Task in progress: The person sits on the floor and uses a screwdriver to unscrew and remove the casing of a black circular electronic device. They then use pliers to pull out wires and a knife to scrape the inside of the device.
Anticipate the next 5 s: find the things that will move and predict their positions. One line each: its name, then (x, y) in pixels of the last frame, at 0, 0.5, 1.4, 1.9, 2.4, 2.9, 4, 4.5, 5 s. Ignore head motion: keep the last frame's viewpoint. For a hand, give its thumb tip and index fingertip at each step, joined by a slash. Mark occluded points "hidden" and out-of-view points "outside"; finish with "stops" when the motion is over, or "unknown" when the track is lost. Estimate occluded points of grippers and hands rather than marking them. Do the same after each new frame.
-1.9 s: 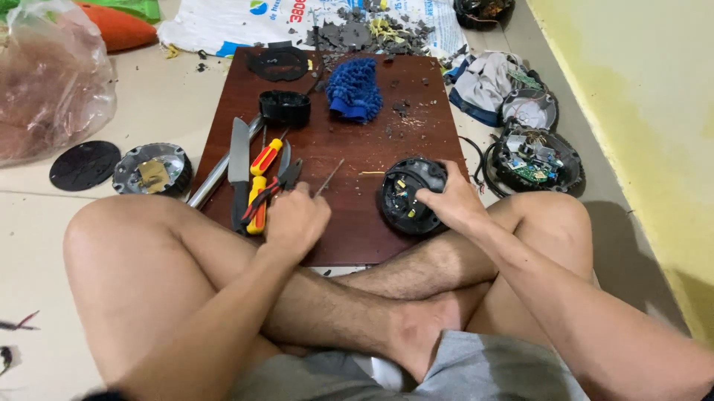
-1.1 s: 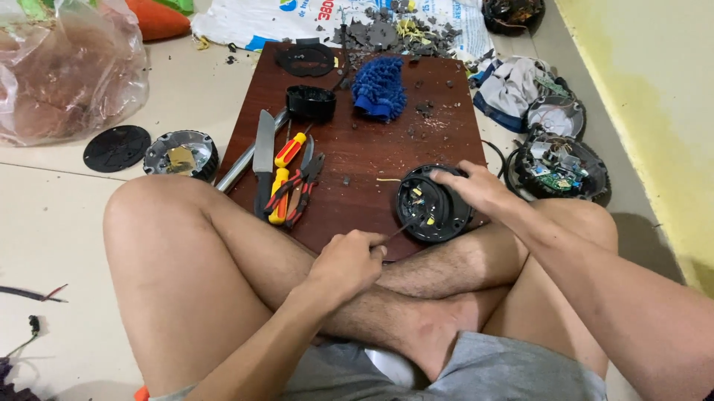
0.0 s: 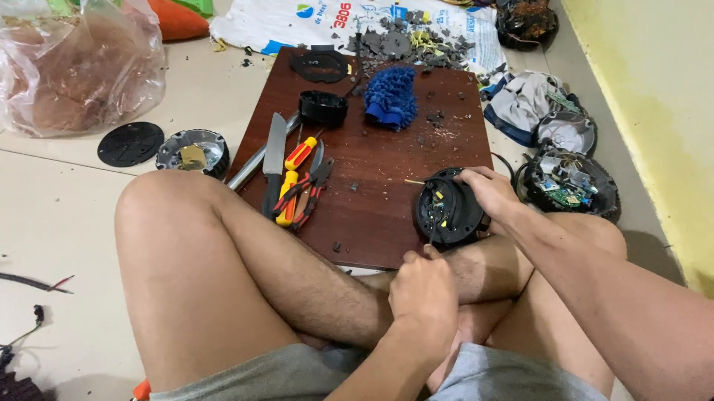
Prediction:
black circular electronic device: (450, 208) (459, 206) (444, 212) (436, 216) (438, 216) (438, 216) (440, 212) (449, 205) (445, 214)
blue-handled screwdriver: (431, 245) (437, 237) (395, 233) (391, 244) (389, 244) (395, 241) (426, 246) (416, 237) (407, 229)
left hand: (427, 270)/(423, 249) (428, 270)/(428, 241) (392, 238)/(397, 233) (384, 251)/(392, 245) (380, 250)/(386, 243) (390, 251)/(398, 243) (437, 260)/(433, 248) (433, 235)/(433, 236) (404, 238)/(406, 241)
right hand: (458, 178)/(455, 176) (475, 176)/(486, 172) (436, 173)/(438, 169) (420, 180)/(421, 177) (423, 178)/(424, 176) (422, 177)/(423, 177) (431, 170)/(435, 170) (471, 171)/(477, 175) (452, 172)/(457, 173)

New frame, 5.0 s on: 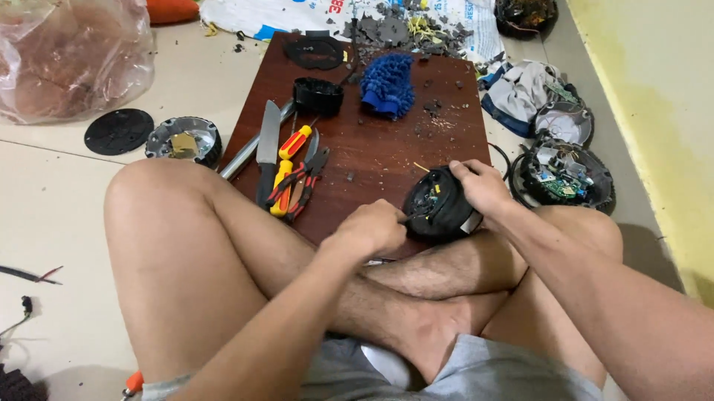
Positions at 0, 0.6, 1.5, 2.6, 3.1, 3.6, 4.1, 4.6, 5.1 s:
blue-handled screwdriver: (404, 219) (398, 220) (389, 220) hidden (407, 227) (397, 234) (398, 231) hidden hidden
left hand: (401, 229)/(403, 232) (444, 250)/(444, 247) (379, 229)/(386, 224) (420, 255)/(419, 254) (409, 240)/(409, 234) (389, 244)/(394, 233) (395, 233)/(400, 231) (434, 227)/(441, 223) (431, 227)/(444, 233)
right hand: (450, 162)/(455, 164) (440, 163)/(447, 166) (434, 163)/(436, 166) (431, 162)/(438, 162) (446, 165)/(447, 165) (432, 164)/(434, 167) (432, 165)/(433, 167) (448, 169)/(452, 166) (459, 169)/(463, 165)

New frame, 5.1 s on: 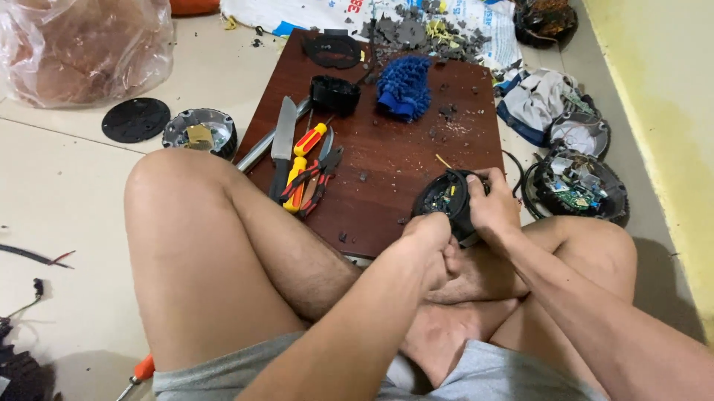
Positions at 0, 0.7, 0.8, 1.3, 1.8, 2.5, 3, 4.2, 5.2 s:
black circular electronic device: (451, 205) (442, 213) (442, 213) (441, 212) (478, 191) (486, 197) (486, 200) (472, 203) (469, 202)
blue-handled screwdriver: hidden (402, 234) (402, 238) (383, 215) (367, 195) (368, 211) stops
large yellow and red screwdriver: (299, 164) (299, 164) (299, 164) (299, 164) (299, 164) (304, 162) (315, 168) (422, 242) (459, 231)
left hand: (442, 232)/(454, 239) (394, 241)/(402, 236) (397, 247)/(404, 240) (400, 254)/(402, 245) (362, 228)/(362, 205) (313, 179)/(291, 180) (324, 171)/(292, 174) (421, 260)/(418, 237) (458, 225)/(467, 243)
right hand: (472, 175)/(475, 172) (441, 173)/(439, 170) (435, 176)/(432, 173) (433, 177)/(432, 174) (491, 168)/(503, 155) (484, 180)/(514, 172) (496, 177)/(507, 169) (471, 189)/(478, 170) (471, 190)/(473, 167)

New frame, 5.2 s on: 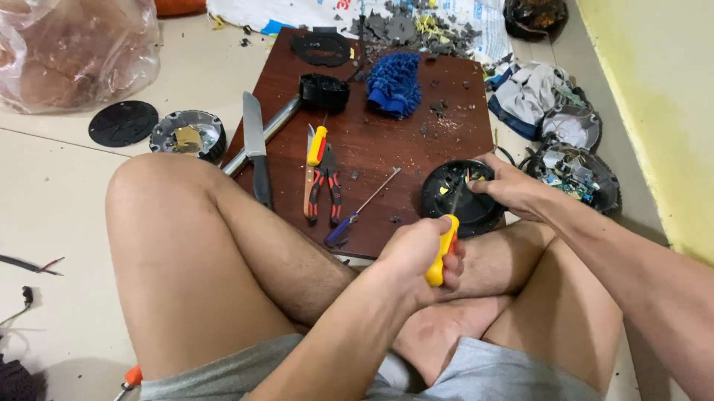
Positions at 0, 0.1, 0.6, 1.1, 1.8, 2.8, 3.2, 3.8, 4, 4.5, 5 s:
large yellow and red screwdriver: (448, 226) (448, 224) (439, 233) (437, 241) (434, 246) (434, 244) (436, 242) (436, 248) (439, 241) (439, 243) (434, 237)
left hand: (449, 220)/(459, 238) (445, 218)/(460, 234) (434, 230)/(439, 244) (427, 235)/(444, 257) (455, 263)/(427, 263) (447, 255)/(431, 257) (446, 251)/(422, 255) (417, 245)/(441, 272) (445, 243)/(439, 260) (454, 260)/(427, 263) (448, 243)/(435, 260)

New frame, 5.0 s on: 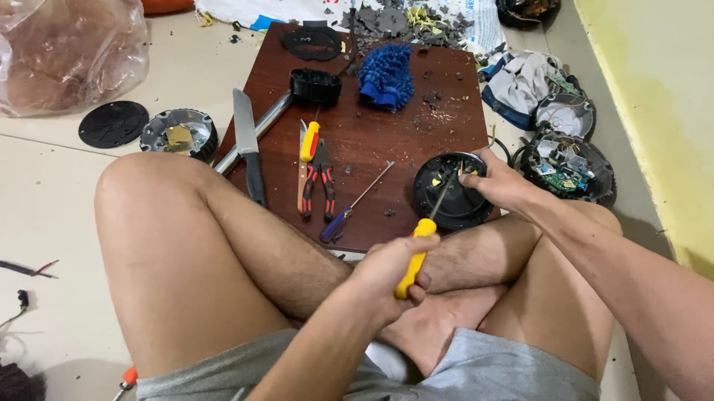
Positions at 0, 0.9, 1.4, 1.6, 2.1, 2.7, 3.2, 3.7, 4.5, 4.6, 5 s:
large yellow and red screwdriver: (425, 229) (414, 234) (409, 228) (414, 233) (400, 225) (424, 228) (406, 228) (416, 230) (421, 229) (425, 231) (422, 219)
left hand: (439, 235)/(428, 252) (414, 235)/(398, 256) (414, 238)/(388, 238) (404, 227)/(404, 247) (404, 235)/(386, 240) (420, 221)/(425, 237) (404, 229)/(388, 242) (422, 243)/(401, 235) (433, 232)/(409, 232) (433, 242)/(401, 224) (422, 199)/(438, 230)

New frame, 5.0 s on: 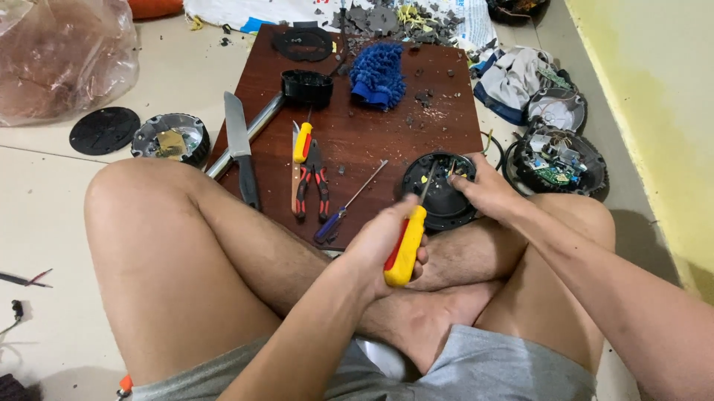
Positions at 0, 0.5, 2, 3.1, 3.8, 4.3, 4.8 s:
black circular electronic device: (440, 190) (438, 192) (447, 191) (433, 204) (446, 143) (452, 179) (423, 195)
large yellow and red screwdriver: (415, 218) (394, 210) (381, 228) (346, 203) (325, 194) (378, 234) (360, 246)
left hand: (414, 198)/(431, 229) (395, 213)/(380, 218) (386, 220)/(380, 234) (358, 207)/(348, 210) (332, 193)/(335, 200) (379, 249)/(381, 230) (358, 252)/(368, 247)
right hand: (453, 176)/(462, 161) (445, 176)/(453, 159) (447, 177)/(456, 180) (423, 194)/(456, 181) (439, 164)/(458, 130) (455, 159)/(467, 150) (416, 158)/(429, 157)

